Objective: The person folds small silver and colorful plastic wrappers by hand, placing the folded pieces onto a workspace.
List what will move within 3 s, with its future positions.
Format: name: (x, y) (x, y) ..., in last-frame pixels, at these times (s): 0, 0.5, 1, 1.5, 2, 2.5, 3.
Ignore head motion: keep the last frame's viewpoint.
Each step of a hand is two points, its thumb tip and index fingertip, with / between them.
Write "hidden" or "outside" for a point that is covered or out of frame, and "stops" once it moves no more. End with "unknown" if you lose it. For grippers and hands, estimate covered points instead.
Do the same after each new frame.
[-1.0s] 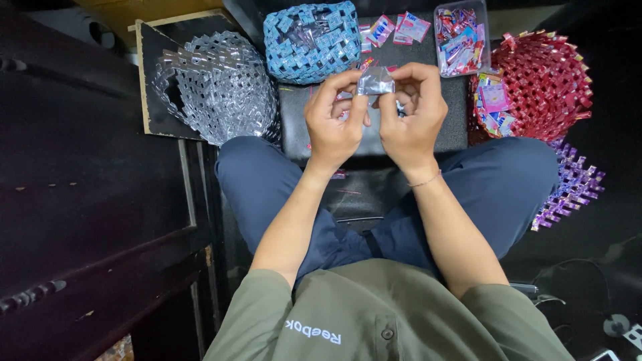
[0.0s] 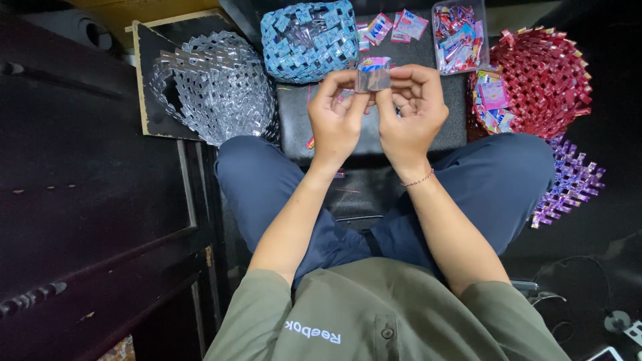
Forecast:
small silver and pink plastic wrapper: (373, 76) (373, 88) (372, 96) (386, 103) (383, 95) (377, 88) (373, 78)
left hand: (368, 87)/(363, 79) (356, 85)/(359, 91) (365, 93)/(358, 86) (370, 105)/(365, 107) (364, 101)/(360, 97) (356, 91)/(361, 88) (354, 88)/(351, 78)
right hand: (382, 81)/(395, 75) (389, 88)/(398, 89) (382, 97)/(398, 99) (396, 101)/(408, 107) (398, 96)/(410, 98) (395, 86)/(399, 81) (393, 89)/(396, 71)

